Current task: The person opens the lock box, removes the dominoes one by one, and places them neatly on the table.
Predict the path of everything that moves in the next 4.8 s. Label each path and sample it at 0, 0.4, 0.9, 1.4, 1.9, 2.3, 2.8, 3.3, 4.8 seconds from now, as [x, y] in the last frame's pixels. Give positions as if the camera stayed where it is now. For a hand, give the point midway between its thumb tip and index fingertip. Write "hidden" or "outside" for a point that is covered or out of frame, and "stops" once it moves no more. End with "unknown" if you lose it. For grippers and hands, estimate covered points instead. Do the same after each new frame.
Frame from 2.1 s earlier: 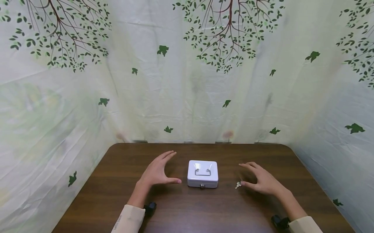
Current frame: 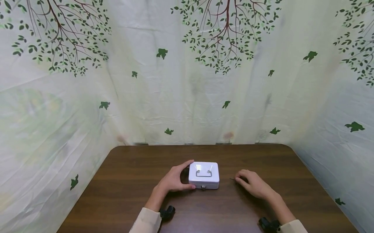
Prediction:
small silver keys on a ring: [235, 179] [232, 177] [228, 174] [220, 174] [216, 177] [210, 180] [207, 181] stops
right hand: [229, 180] [227, 178] [222, 175] [216, 177] [212, 180] [207, 183] [204, 184] [201, 185] [202, 186]

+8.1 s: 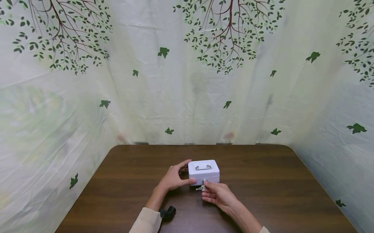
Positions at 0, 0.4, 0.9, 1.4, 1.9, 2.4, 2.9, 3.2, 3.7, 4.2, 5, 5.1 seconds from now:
right hand: [199, 184] [198, 184] [197, 184] [198, 188] [208, 186] [212, 181] [211, 181] [211, 182] [210, 179] [210, 175] stops

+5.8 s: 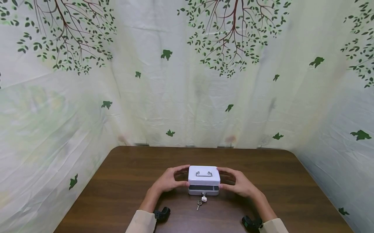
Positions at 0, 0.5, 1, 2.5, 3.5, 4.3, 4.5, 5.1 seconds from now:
left hand: [185, 174] [185, 171] [185, 170] [184, 165] [183, 165] [184, 174] [185, 177] [185, 179]
right hand: [212, 176] [212, 174] [212, 171] [212, 165] [212, 166] [211, 170] [207, 171] [200, 176]

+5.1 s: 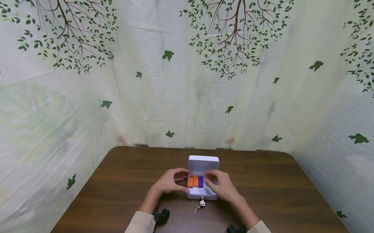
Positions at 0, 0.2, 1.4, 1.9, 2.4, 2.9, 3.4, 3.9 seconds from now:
purple domino: [200, 182] [200, 182] [200, 183] [201, 184] [201, 183] [202, 183] [205, 182] [210, 180]
right hand: [200, 177] [199, 178] [194, 185] [195, 186] [195, 185] [196, 184] [198, 183] [204, 181]

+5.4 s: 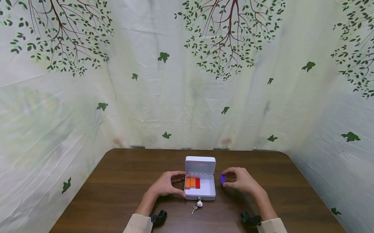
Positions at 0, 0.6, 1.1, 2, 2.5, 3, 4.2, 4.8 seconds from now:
right hand: [217, 180] [220, 185] [220, 187] [216, 176] [207, 177] [198, 178] [192, 186] [193, 188]

